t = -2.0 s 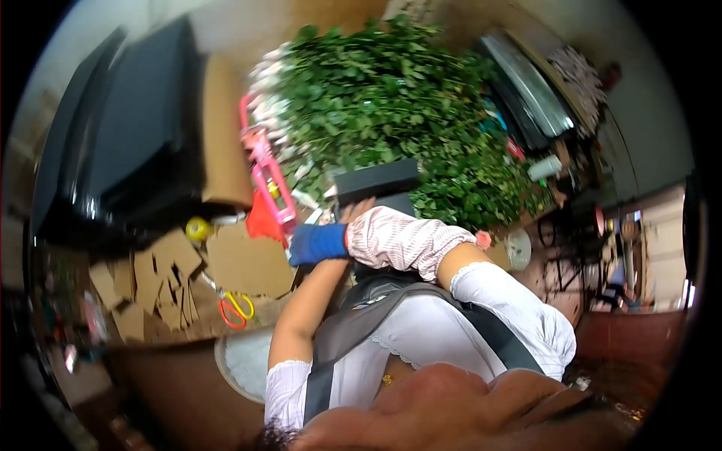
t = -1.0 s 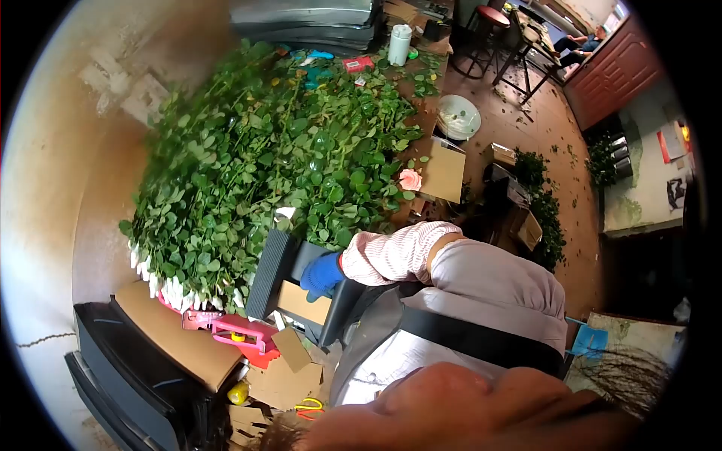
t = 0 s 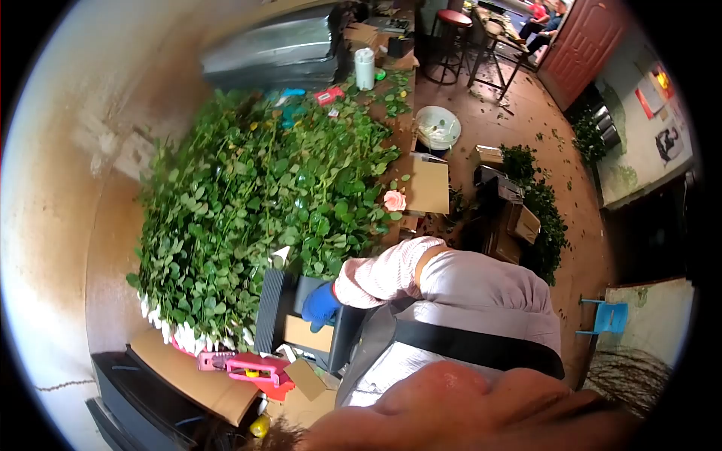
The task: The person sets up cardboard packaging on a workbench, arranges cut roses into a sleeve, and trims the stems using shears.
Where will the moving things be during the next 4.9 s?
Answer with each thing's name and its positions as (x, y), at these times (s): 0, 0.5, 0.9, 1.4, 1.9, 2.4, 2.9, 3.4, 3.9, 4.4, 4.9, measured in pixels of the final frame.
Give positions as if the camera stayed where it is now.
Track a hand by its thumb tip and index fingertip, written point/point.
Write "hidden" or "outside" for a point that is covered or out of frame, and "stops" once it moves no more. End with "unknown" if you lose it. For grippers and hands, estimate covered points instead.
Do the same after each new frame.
long-stemmed leafy rose: hidden hidden hidden hidden hidden hidden hidden hidden (209, 260) (298, 275) (343, 277)
left hand: (302, 362)/(294, 358) (297, 356)/(291, 356) (297, 355)/(293, 357) (295, 361)/(294, 365) (310, 390)/(314, 399) (320, 337)/(292, 327) (328, 328)/(293, 314) (316, 330)/(302, 321) (313, 337)/(306, 332) (330, 341)/(297, 333) (328, 343)/(318, 337)
right hand: (315, 331)/(317, 318) (316, 331)/(320, 321) (314, 332)/(317, 320) (314, 332)/(317, 320) (312, 330)/(317, 322) (312, 326)/(325, 316) (333, 318)/(330, 310) (227, 243)/(219, 242) (226, 216)/(214, 225) (314, 203)/(300, 210) (260, 239)/(252, 241)

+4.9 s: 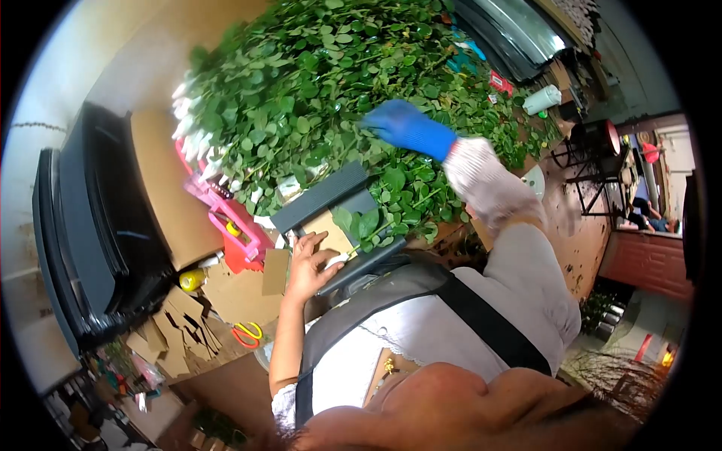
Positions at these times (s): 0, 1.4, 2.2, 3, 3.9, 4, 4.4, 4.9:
long-stemmed leafy rose: hidden (324, 113) hidden (399, 210) (395, 217) stops
long-stemmed leafy rose: hidden hidden hidden hidden (388, 189) (391, 205) stops
left hand: (340, 267)/(335, 255) (339, 269)/(335, 256) (340, 268)/(337, 256) (340, 268)/(333, 243) (335, 251)/(317, 226) (337, 251)/(312, 224) (333, 250)/(326, 236) (327, 241)/(321, 235)
right hand: (373, 131)/(363, 125) (378, 112)/(361, 97) (337, 109)/(320, 106) (428, 188)/(409, 188) (409, 167)/(393, 162) (420, 179)/(405, 174) (353, 124)/(341, 114) (353, 102)/(331, 83)

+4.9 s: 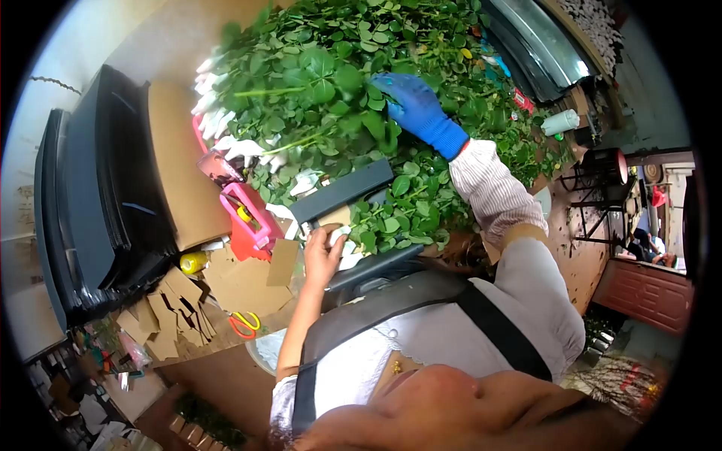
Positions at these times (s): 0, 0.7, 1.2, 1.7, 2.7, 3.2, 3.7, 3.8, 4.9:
long-stemmed leafy rose: (327, 88) (379, 52) (600, 221) hidden hidden hidden hidden hidden hidden
bunch of leafy roses: hidden hidden hidden hidden (303, 41) (321, 76) (330, 95) (330, 95) hidden
pair of leafy roses: hidden hidden hidden hidden hidden hidden hidden (331, 83) (345, 58)
right hand: (390, 100)/(371, 78) (444, 92)/(434, 65) (586, 145)/(593, 129) (388, 111)/(383, 111) (321, 23)/(308, 14) (380, 54)/(371, 44) (364, 108)/(356, 95) (353, 78)/(346, 72) (364, 55)/(351, 49)

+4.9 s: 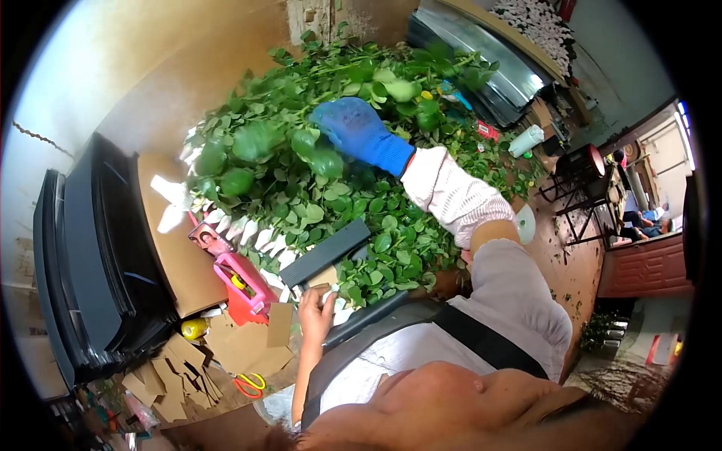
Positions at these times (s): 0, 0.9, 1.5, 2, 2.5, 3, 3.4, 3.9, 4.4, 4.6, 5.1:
pair of leafy roses: (310, 130) (371, 223) (341, 158) hidden hidden hidden hidden hidden hidden hidden hidden
long-stemmed leafy rose: hidden hidden hidden hidden (316, 160) (376, 143) (410, 231) (390, 249) stops
long-stemmed leafy rose: hidden hidden hidden hidden hidden hidden hidden hidden (298, 86) (328, 108) (380, 249)
white mesh bud sleeve: hidden hidden hidden hidden hidden hidden hidden hidden hidden (222, 150) (313, 291)
white mesh bud sleeve: hidden hidden hidden hidden hidden (273, 169) (321, 290) (326, 285) hidden hidden hidden
left hand: (334, 296)/(328, 292) (330, 295)/(322, 286) (332, 296)/(327, 291) (333, 295)/(328, 290) (333, 296)/(328, 291) (334, 296)/(328, 291) (333, 295)/(309, 277) (333, 295)/(318, 277) (333, 294)/(317, 279) (334, 294)/(317, 278) (334, 294)/(320, 284)
right hand: (327, 125)/(315, 120) (384, 193)/(360, 190) (357, 158)/(334, 145) (384, 203)/(372, 196) (307, 153)/(300, 147) (407, 140)/(394, 129) (424, 222)/(406, 220) (342, 157)/(330, 144) (338, 71)/(322, 67) (405, 91)/(390, 81) (407, 246)/(389, 225)

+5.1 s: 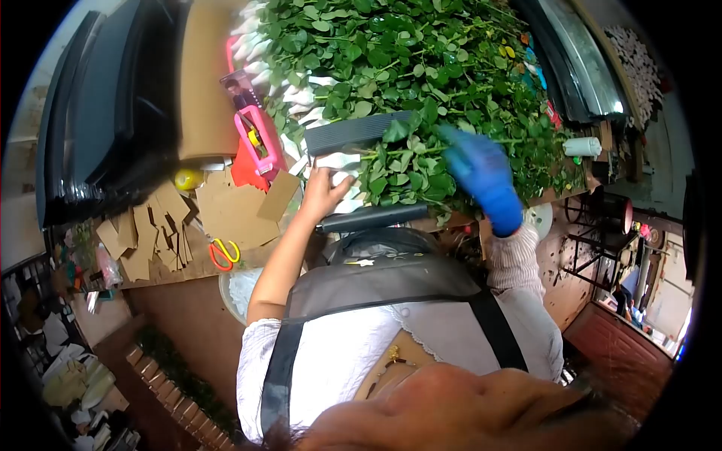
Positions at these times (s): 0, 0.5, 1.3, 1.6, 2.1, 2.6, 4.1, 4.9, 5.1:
long-stemmed leafy rose: hidden hidden hidden hidden (426, 173) (426, 173) (413, 181) stops
long-stemmed leafy rose: hidden hidden hidden hidden (423, 160) (423, 160) (413, 170) (414, 176) (414, 176)
long-stemmed leafy rose: (423, 147) (422, 157) (422, 145) (422, 157) (417, 142) (413, 143) (406, 145) stops
white mesh bud sleeve: (336, 161) (336, 155) (305, 156) (292, 170) hidden hidden hidden hidden hidden
white mesh bud sleeve: hidden hidden hidden hidden (341, 176) (307, 185) hidden hidden hidden
left hand: (351, 180)/(340, 165) (331, 159)/(331, 167) (319, 158)/(318, 161) (278, 168)/(283, 160) (328, 173)/(323, 175) (330, 188)/(325, 192) (351, 209)/(331, 168) (345, 185)/(340, 176) (346, 186)/(339, 175)
right hand: (451, 157)/(444, 127) (368, 157)/(372, 159) (364, 159)/(368, 155) (366, 159)/(369, 156) (363, 173)/(367, 148) (366, 189)/(367, 147) (361, 196)/(362, 189) (357, 184)/(357, 173) (353, 171)/(357, 160)

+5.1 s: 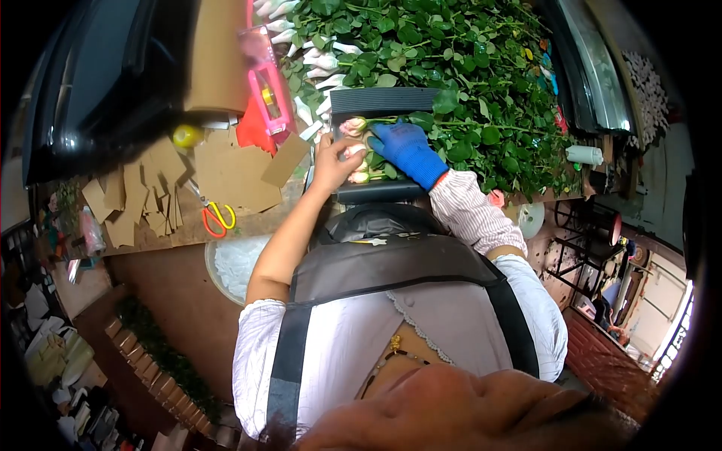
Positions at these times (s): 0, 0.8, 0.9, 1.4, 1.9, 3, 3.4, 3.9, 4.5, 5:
brown cardboard rectangle: (285, 160) (285, 160) (285, 160) (285, 160) (285, 160) (278, 167) (359, 149) (368, 149) stops
left hand: (362, 156)/(356, 144) (360, 143)/(350, 135) (360, 142)/(350, 136) (357, 141)/(346, 134) (346, 138)/(342, 130) (378, 151)/(386, 126) (381, 160)/(381, 131) (343, 158)/(354, 142) (366, 162)/(368, 155) (366, 160)/(367, 154)
right hand: (371, 141)/(375, 131) (378, 135)/(366, 121) (373, 138)/(362, 123) (441, 194)/(448, 198) (456, 180)/(441, 158) (273, 159)/(270, 156) (366, 149)/(366, 144) (375, 152)/(391, 156) (440, 49)/(431, 41) (445, 69)/(440, 51)

